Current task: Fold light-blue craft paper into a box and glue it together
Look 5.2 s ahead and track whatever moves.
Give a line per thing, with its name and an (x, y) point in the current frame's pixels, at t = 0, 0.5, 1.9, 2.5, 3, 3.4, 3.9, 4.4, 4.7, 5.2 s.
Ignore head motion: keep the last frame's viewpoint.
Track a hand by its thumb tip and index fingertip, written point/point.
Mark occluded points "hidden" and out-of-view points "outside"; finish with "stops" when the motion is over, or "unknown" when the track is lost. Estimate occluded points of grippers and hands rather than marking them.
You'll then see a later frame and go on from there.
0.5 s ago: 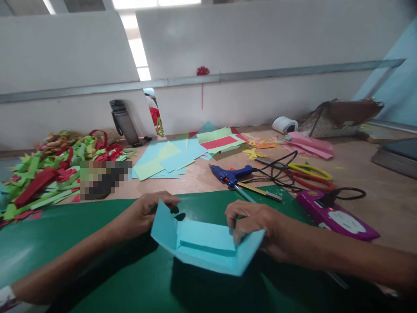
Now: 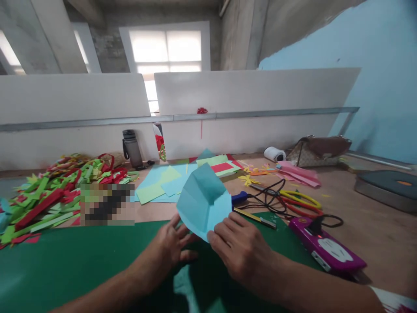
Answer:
light-blue folded paper box: (205, 203) (204, 211) (191, 219) (191, 219) (195, 218) (195, 216) (196, 215) (195, 215) (200, 218) (200, 219)
right hand: (216, 241)/(212, 245) (188, 261)/(185, 246) (207, 239)/(222, 244) (206, 233)/(221, 240) (208, 238)/(222, 241) (211, 236)/(219, 240) (222, 249)/(218, 252) (210, 239)/(215, 247) (212, 245)/(214, 253) (210, 242)/(215, 251)

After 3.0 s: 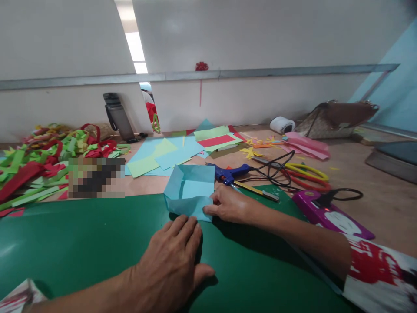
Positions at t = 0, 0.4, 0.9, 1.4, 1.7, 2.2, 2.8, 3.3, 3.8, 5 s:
left hand: (215, 272)/(203, 230) (213, 269)/(208, 223) (213, 259)/(206, 225) (205, 252)/(203, 228) (205, 257)/(203, 234) (206, 261)/(202, 236) (207, 265)/(204, 244) (211, 270)/(208, 233) (215, 277)/(207, 237) (213, 269)/(208, 235)
right hand: (206, 211)/(221, 215) (209, 209)/(218, 213) (220, 222)/(216, 225) (209, 212)/(213, 220) (210, 219)/(212, 225) (208, 216)/(213, 224) (208, 214)/(213, 222) (208, 214)/(214, 221) (209, 215)/(213, 223) (208, 222)/(215, 219)

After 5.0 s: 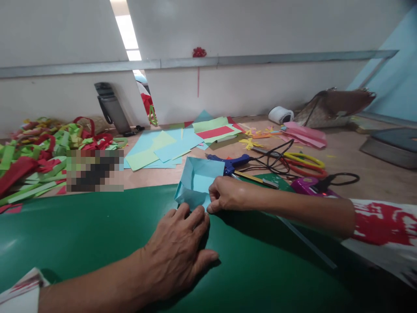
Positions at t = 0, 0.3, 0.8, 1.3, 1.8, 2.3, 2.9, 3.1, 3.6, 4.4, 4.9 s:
light-blue folded paper box: (199, 183) (200, 183) (200, 184) (200, 182) (199, 182) (199, 182) (199, 182) (200, 182) (202, 180) (191, 193) (187, 193)
left hand: (219, 253)/(212, 223) (216, 254)/(211, 224) (210, 254)/(210, 226) (212, 254)/(210, 225) (211, 252)/(210, 227) (211, 252)/(211, 225) (216, 240)/(210, 223) (209, 221)/(207, 224) (192, 211)/(193, 217) (176, 223)/(180, 221) (183, 236)/(187, 246)
right hand: (212, 211)/(218, 208) (219, 208)/(227, 206) (224, 205)/(229, 204) (207, 212)/(212, 206) (209, 206)/(214, 201) (208, 213)/(213, 200) (225, 198)/(222, 200) (222, 195)/(223, 199) (230, 182)/(224, 181) (218, 199)/(209, 214) (207, 191)/(201, 201)

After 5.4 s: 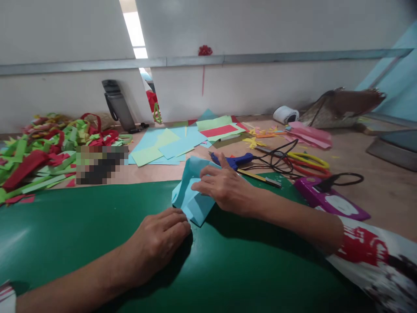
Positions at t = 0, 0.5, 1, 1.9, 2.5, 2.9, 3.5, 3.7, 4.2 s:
light-blue folded paper box: (195, 190) (192, 190) (194, 186) (192, 177) (195, 185) (195, 187) (191, 186) stops
left hand: (185, 231)/(190, 235) (190, 227)/(195, 222) (191, 228)/(192, 225) (184, 198)/(182, 210) (198, 211)/(199, 198) (184, 209)/(195, 204) (197, 225)/(197, 222) (199, 224)/(200, 221) (187, 232)/(193, 225)
right hand: (207, 185)/(197, 191) (200, 189)/(190, 194) (219, 202)/(215, 205) (215, 206)/(219, 208) (219, 205)/(205, 204) (219, 206)/(203, 205) (216, 213)/(205, 212) (215, 217)/(205, 215) (214, 225)/(202, 222)

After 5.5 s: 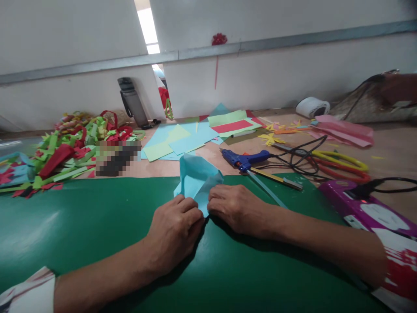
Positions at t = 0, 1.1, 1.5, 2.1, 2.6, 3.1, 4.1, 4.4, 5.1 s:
left hand: (201, 216)/(200, 226) (201, 216)/(204, 222) (203, 225)/(208, 225) (201, 221)/(201, 230) (197, 232)/(200, 237) (199, 234)/(204, 234) (204, 244)/(202, 233) (203, 244)/(201, 237) (178, 222)/(175, 196)
right hand: (213, 208)/(216, 217) (215, 205)/(217, 212) (217, 218)/(218, 222) (206, 221)/(211, 224) (209, 214)/(218, 224) (211, 214)/(217, 225) (219, 226)/(208, 223) (221, 230)/(212, 227) (221, 229)/(213, 227)

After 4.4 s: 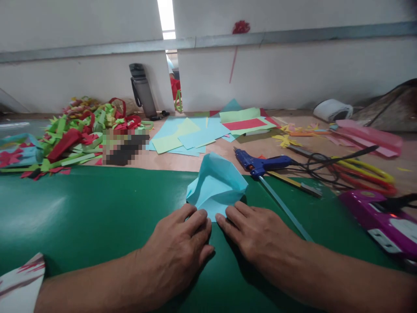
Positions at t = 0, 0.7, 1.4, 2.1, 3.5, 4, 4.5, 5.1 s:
left hand: (215, 244)/(211, 237) (189, 219)/(187, 192) (199, 232)/(197, 211) (208, 274)/(217, 224) (206, 275)/(217, 223) (207, 277)/(214, 226) (206, 271)/(212, 227) (201, 216)/(199, 201)

